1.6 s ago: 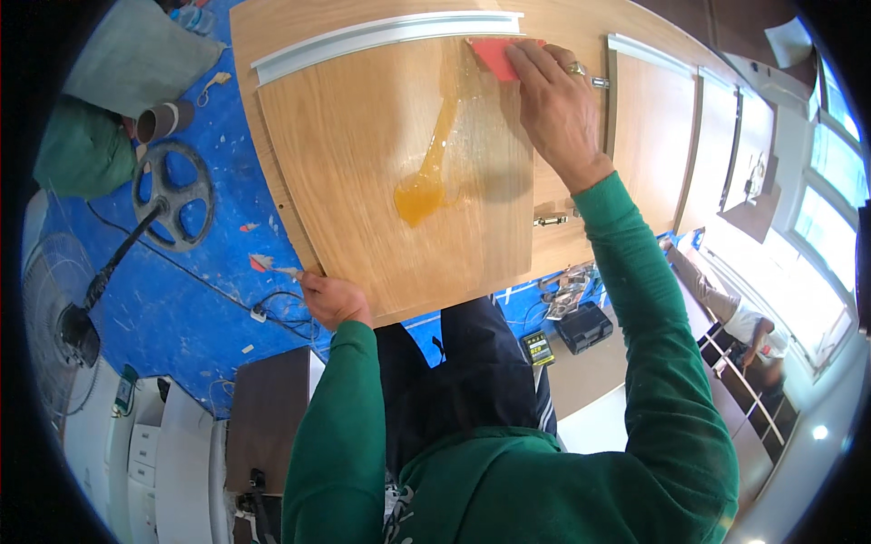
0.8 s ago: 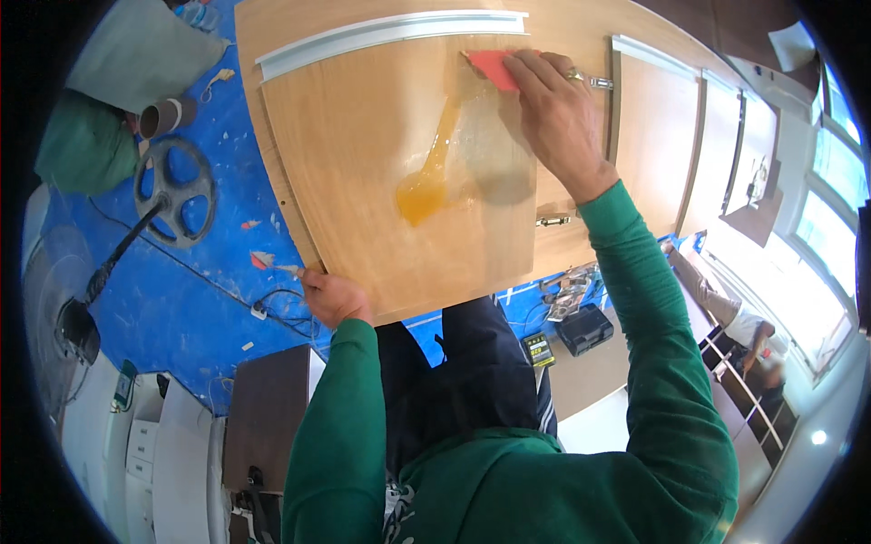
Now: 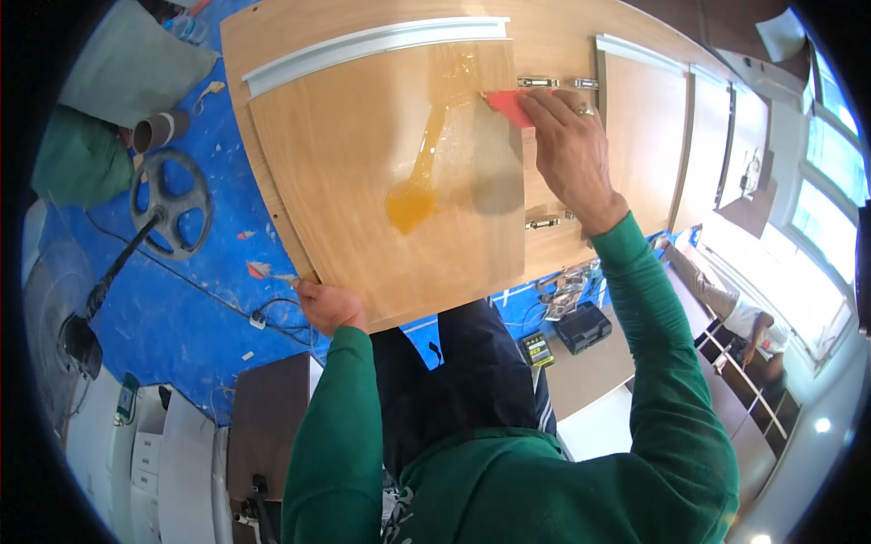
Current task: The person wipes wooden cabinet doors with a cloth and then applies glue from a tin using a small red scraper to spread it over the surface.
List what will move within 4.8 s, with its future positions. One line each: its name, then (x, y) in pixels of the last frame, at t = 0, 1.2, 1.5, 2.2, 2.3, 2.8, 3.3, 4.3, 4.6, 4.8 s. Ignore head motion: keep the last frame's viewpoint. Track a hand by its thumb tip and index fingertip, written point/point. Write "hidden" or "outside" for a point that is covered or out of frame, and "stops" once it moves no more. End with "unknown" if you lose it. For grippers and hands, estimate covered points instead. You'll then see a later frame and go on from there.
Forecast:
small red scraper: (512, 106) (444, 64) (440, 149) (399, 70) (403, 92) (366, 83) (378, 149) (371, 174) (460, 118) (463, 130)
left hand: (296, 280)/(302, 280) (296, 280)/(308, 280) (297, 280)/(310, 280) (298, 276)/(310, 274) (299, 276)/(311, 276) (299, 274)/(315, 273) (300, 276)/(314, 273) (302, 273)/(320, 272) (300, 274)/(314, 273) (301, 272)/(311, 273)
right hand: (541, 116)/(527, 92) (466, 85)/(458, 54) (470, 163)/(455, 130) (426, 93)/(416, 62) (429, 121)/(419, 90) (395, 102)/(387, 74) (402, 165)/(394, 136) (404, 180)/(389, 161) (496, 144)/(475, 118) (494, 161)/(477, 136)

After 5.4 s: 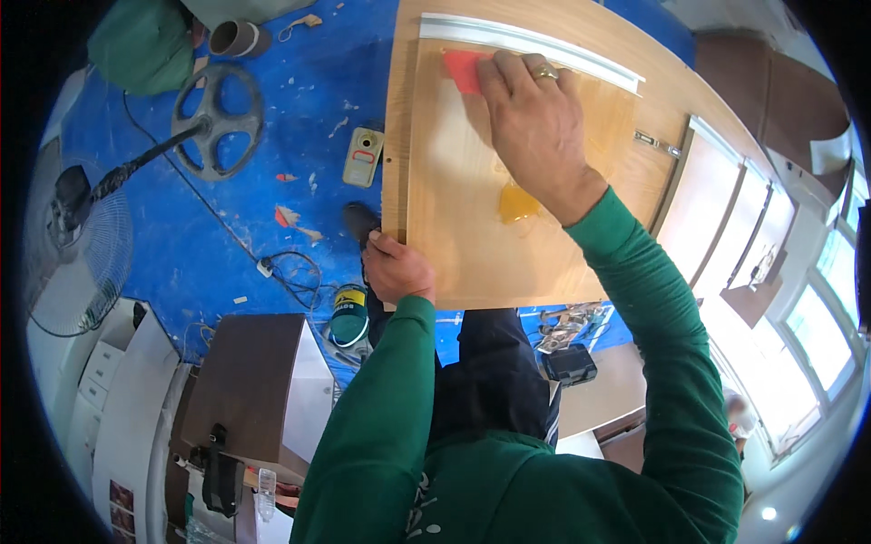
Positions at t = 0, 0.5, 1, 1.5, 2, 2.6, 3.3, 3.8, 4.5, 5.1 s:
small red scraper: (465, 69) (465, 109) (551, 90) (508, 65) (450, 131) (444, 63) (455, 126) (565, 109) (453, 67) (445, 109)
right hand: (489, 94)/(496, 74) (488, 135)/(487, 109) (578, 118)/(566, 90) (538, 86)/(529, 68) (478, 147)/(474, 120) (465, 86)/(470, 64) (478, 153)/(476, 119) (576, 150)/(574, 119) (478, 93)/(479, 75) (473, 135)/(467, 109)

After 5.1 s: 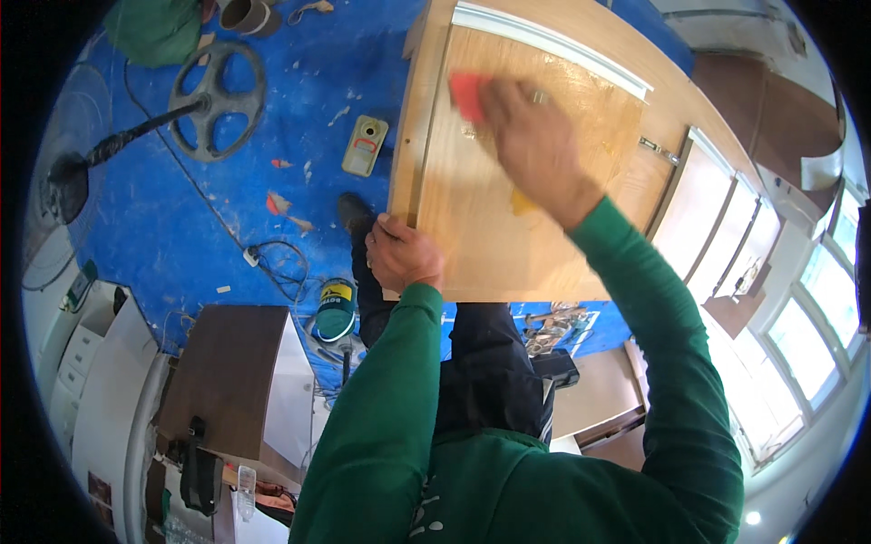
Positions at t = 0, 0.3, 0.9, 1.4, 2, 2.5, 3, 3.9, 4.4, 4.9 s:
small red scraper: (470, 95) (483, 90) (485, 138) (632, 170) (511, 99) (450, 56) (509, 90) (462, 50) (479, 64) (587, 209)
right hand: (495, 123)/(491, 98) (506, 122)/(503, 88) (521, 165)/(513, 132) (634, 175)/(629, 181) (523, 109)/(526, 112) (488, 90)/(469, 56) (520, 125)/(522, 102) (489, 81)/(480, 43) (505, 105)/(498, 74) (588, 224)/(580, 221)

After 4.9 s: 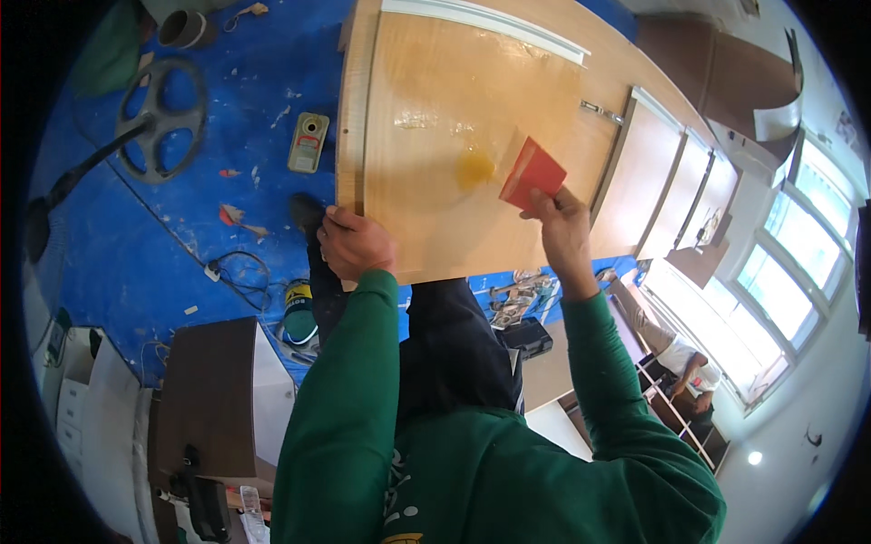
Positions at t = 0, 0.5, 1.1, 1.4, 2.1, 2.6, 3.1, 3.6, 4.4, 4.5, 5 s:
small red scraper: (532, 175) (509, 131) (414, 21) (415, 15) (432, 83) (429, 77) (396, 15) (399, 11) (405, 22) (404, 24) (432, 79)
right hand: (534, 190)/(527, 188) (512, 141)/(502, 141) (443, 24)/(448, 22) (442, 21)/(448, 16) (470, 92)/(461, 86) (459, 89)/(458, 84) (425, 18)/(427, 15) (429, 19)/(431, 16) (438, 31)/(436, 28) (433, 38)/(432, 35) (470, 93)/(457, 87)

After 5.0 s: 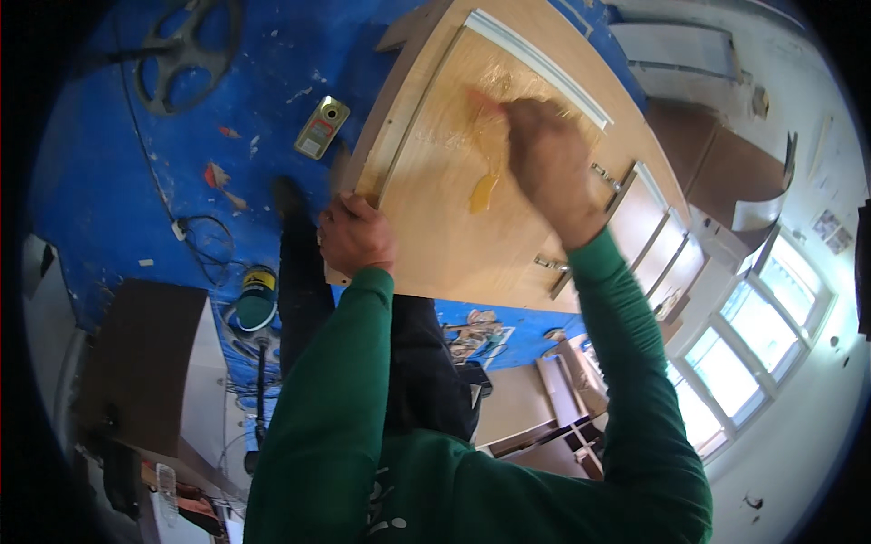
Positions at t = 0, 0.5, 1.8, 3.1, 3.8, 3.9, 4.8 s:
small red scraper: (487, 102) (489, 137) (550, 170) (546, 196) (505, 248) (487, 276) (415, 233)
left hand: (345, 193)/(343, 202) (340, 189)/(338, 199) (321, 194)/(301, 198) (541, 82)/(538, 56) (312, 259)/(305, 242) (311, 259)/(303, 240) (227, 320)/(228, 319)
right hand: (516, 126)/(506, 117) (512, 162)/(506, 150) (569, 190)/(566, 185) (560, 213)/(554, 203) (516, 260)/(516, 259) (499, 288)/(500, 282) (410, 260)/(420, 250)

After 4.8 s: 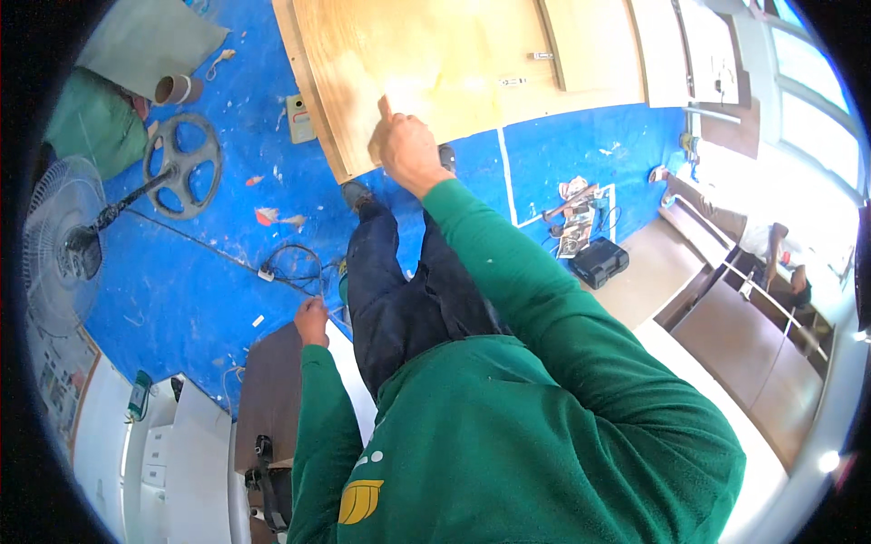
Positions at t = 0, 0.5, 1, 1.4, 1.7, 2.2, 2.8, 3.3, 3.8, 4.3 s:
small red scraper: (385, 110) (435, 90) (456, 30) (482, 129) (414, 152) (431, 119) (380, 107) (343, 51) (379, 128) (339, 66)
left hand: (320, 296)/(322, 297) (324, 271)/(324, 268) (348, 169)/(332, 162) (343, 169)/(329, 162) (333, 178)/(322, 168) (320, 215)/(317, 206) (353, 175)/(350, 168) (323, 244)/(317, 240) (331, 279)/(326, 278) (326, 297)/(323, 297)
right hand: (396, 130)/(402, 121) (464, 103)/(453, 89) (487, 32)/(471, 27) (502, 143)/(497, 130) (435, 169)/(430, 155) (436, 141)/(438, 134) (400, 110)/(397, 104) (374, 46)/(363, 46) (409, 127)/(397, 123) (369, 72)/(360, 68)

